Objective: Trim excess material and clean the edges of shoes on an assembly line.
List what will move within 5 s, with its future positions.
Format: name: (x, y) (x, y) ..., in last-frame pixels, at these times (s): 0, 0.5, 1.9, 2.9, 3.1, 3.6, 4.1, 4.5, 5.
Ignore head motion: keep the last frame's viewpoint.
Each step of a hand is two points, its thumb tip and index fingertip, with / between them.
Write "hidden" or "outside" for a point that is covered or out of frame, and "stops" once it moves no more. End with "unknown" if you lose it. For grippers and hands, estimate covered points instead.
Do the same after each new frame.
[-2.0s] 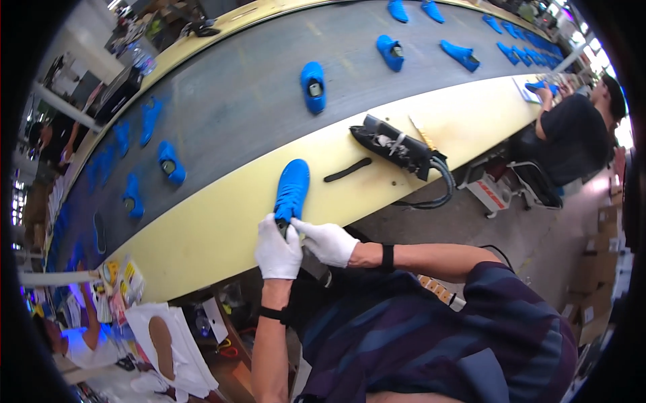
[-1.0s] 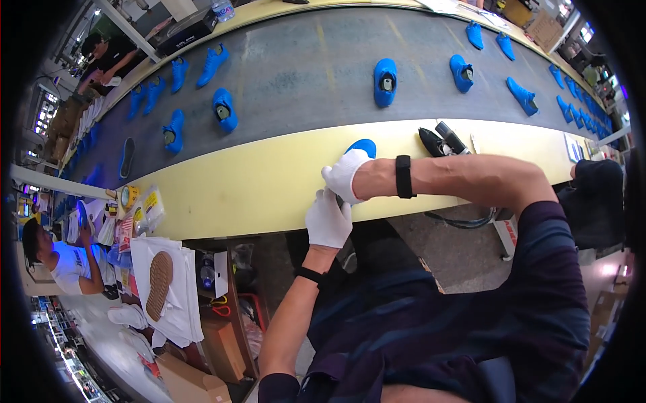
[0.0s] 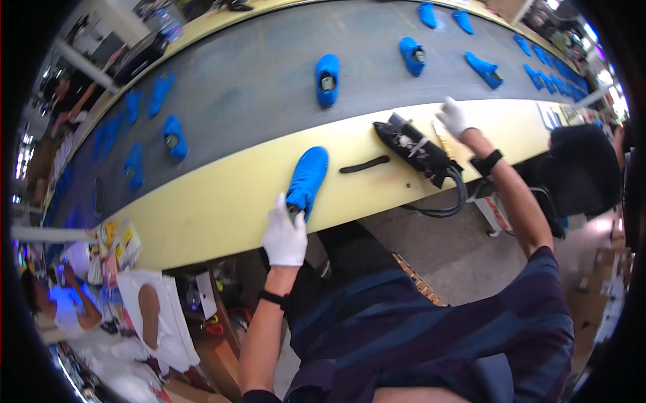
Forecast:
blue sneaker: (306, 183) (312, 181) (310, 184) (316, 199) (311, 214) (309, 223) (314, 216) stops
yellow-handled knife: (442, 141) (456, 122) hidden (461, 131) stops
left hand: (300, 214)/(279, 194) (306, 211)/(288, 193) (308, 209)/(293, 196) (296, 223)/(330, 231) (299, 224)/(332, 227) (284, 227)/(324, 235) (294, 218)/(327, 222) (288, 212)/(333, 225) (292, 213)/(334, 221)
right hand: (434, 111)/(439, 108) (455, 115)/(457, 116) (320, 164)/(321, 153) (335, 187)/(315, 178) (324, 208)/(305, 199) (325, 247)/(315, 224) (326, 239)/(324, 231) (356, 160)/(361, 146) (387, 127)/(396, 111)

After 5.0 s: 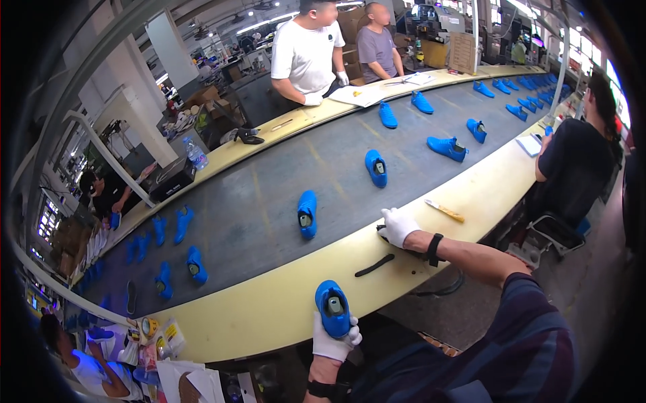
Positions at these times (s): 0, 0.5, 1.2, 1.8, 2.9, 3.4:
blue sneaker: (332, 308) (338, 286) (336, 302) (246, 241) stops
black steam iron: (412, 242) (404, 250) (410, 245) (412, 247) (413, 245) (426, 242)
left hand: (314, 311)/(348, 312) (317, 284)/(347, 287) (319, 303)/(343, 303) (247, 258)/(272, 256) (317, 305)/(303, 291) (315, 304)/(300, 290)
right hand: (381, 231)/(385, 215) (390, 259)/(399, 247) (384, 248)/(397, 238) (389, 239)/(397, 231) (379, 241)/(390, 235) (376, 234)/(388, 231)

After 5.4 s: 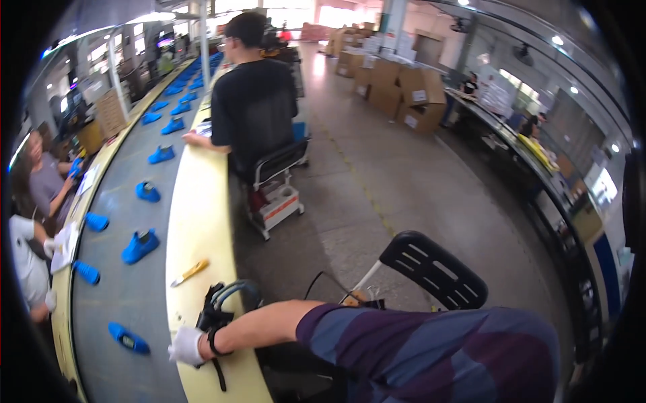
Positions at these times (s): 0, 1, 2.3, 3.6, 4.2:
black steam iron: (210, 318) (212, 314) (208, 337) (209, 326) (209, 333)
right hand: (176, 364)/(182, 359) (176, 368)/(180, 368) (194, 364)/(183, 365) (182, 354)/(187, 345) (177, 345)/(180, 340)

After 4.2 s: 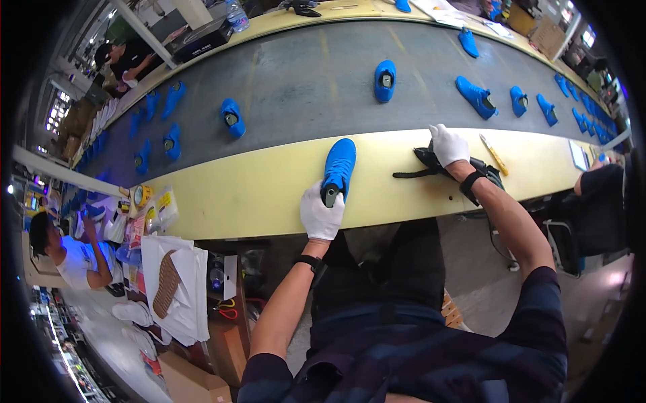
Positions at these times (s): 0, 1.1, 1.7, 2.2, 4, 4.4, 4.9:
blue sneaker: (338, 171) (346, 156) (350, 160) (352, 165) (356, 207) (376, 230) (396, 189)
black steam iron: (452, 166) (470, 157) (470, 157) (470, 157) (470, 157) (474, 165) (477, 191)
left hand: (338, 194)/(323, 181) (341, 191)/(329, 188) (344, 193)/(334, 183) (352, 191)/(337, 174) (325, 223)/(353, 218) (349, 225)/(388, 236) (369, 182)/(402, 188)
right hand: (431, 129)/(436, 133) (334, 188)/(329, 183) (339, 190)/(343, 185) (363, 198)/(352, 180) (355, 242)/(350, 233) (446, 140)/(454, 124) (462, 201)/(475, 187)

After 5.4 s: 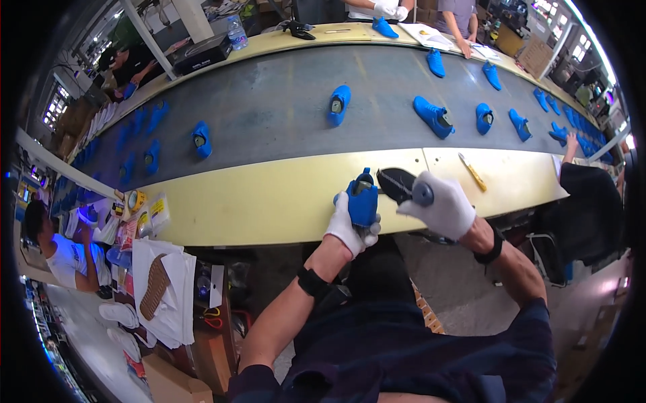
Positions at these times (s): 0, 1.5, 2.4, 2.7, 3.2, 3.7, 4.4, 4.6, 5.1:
blue sneaker: (361, 201) (260, 121) stops
black steam iron: (414, 194) (435, 190) (445, 183) (445, 181) (445, 182) (447, 182) (450, 183) (450, 182) (454, 186)
left hand: (339, 189)/(367, 203) (311, 195)/(303, 177) (321, 209)/(316, 192) stops
right hand: (399, 212)/(416, 196) (417, 169)/(428, 171) (426, 151)/(436, 153) (426, 149)/(438, 152) (428, 151)/(439, 154) (430, 152)/(440, 154) stops

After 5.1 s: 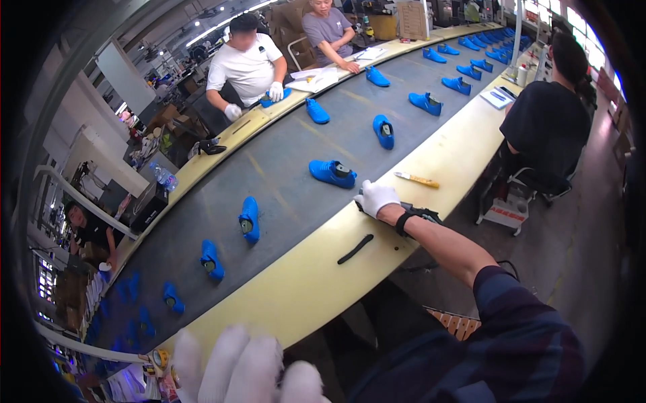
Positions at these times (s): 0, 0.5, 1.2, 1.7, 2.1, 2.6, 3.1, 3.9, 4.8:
blue sneaker: (249, 219) (249, 219) (249, 219) (249, 219) (249, 219) (249, 219) (249, 219) (244, 234) (320, 273)
black steam iron: (394, 212) (395, 211) (402, 207) (392, 212) (384, 215) (387, 212) (387, 203) (381, 195) (401, 207)
left hand: (295, 356)/(301, 338) (361, 334)/(372, 345) (404, 355)/(426, 342) (295, 343)/(276, 332) (288, 350)/(271, 332) (340, 347)/(345, 320) (268, 260)/(261, 251) (240, 237)/(246, 238) (339, 297)/(322, 293)
right hand: (358, 198)/(369, 191) (358, 197)/(369, 190) (363, 195)/(375, 188) (364, 188)/(375, 183) (367, 191)/(379, 184) (369, 188)/(381, 183) (371, 190)/(383, 186) (372, 196)/(384, 192) (332, 295)/(324, 290)

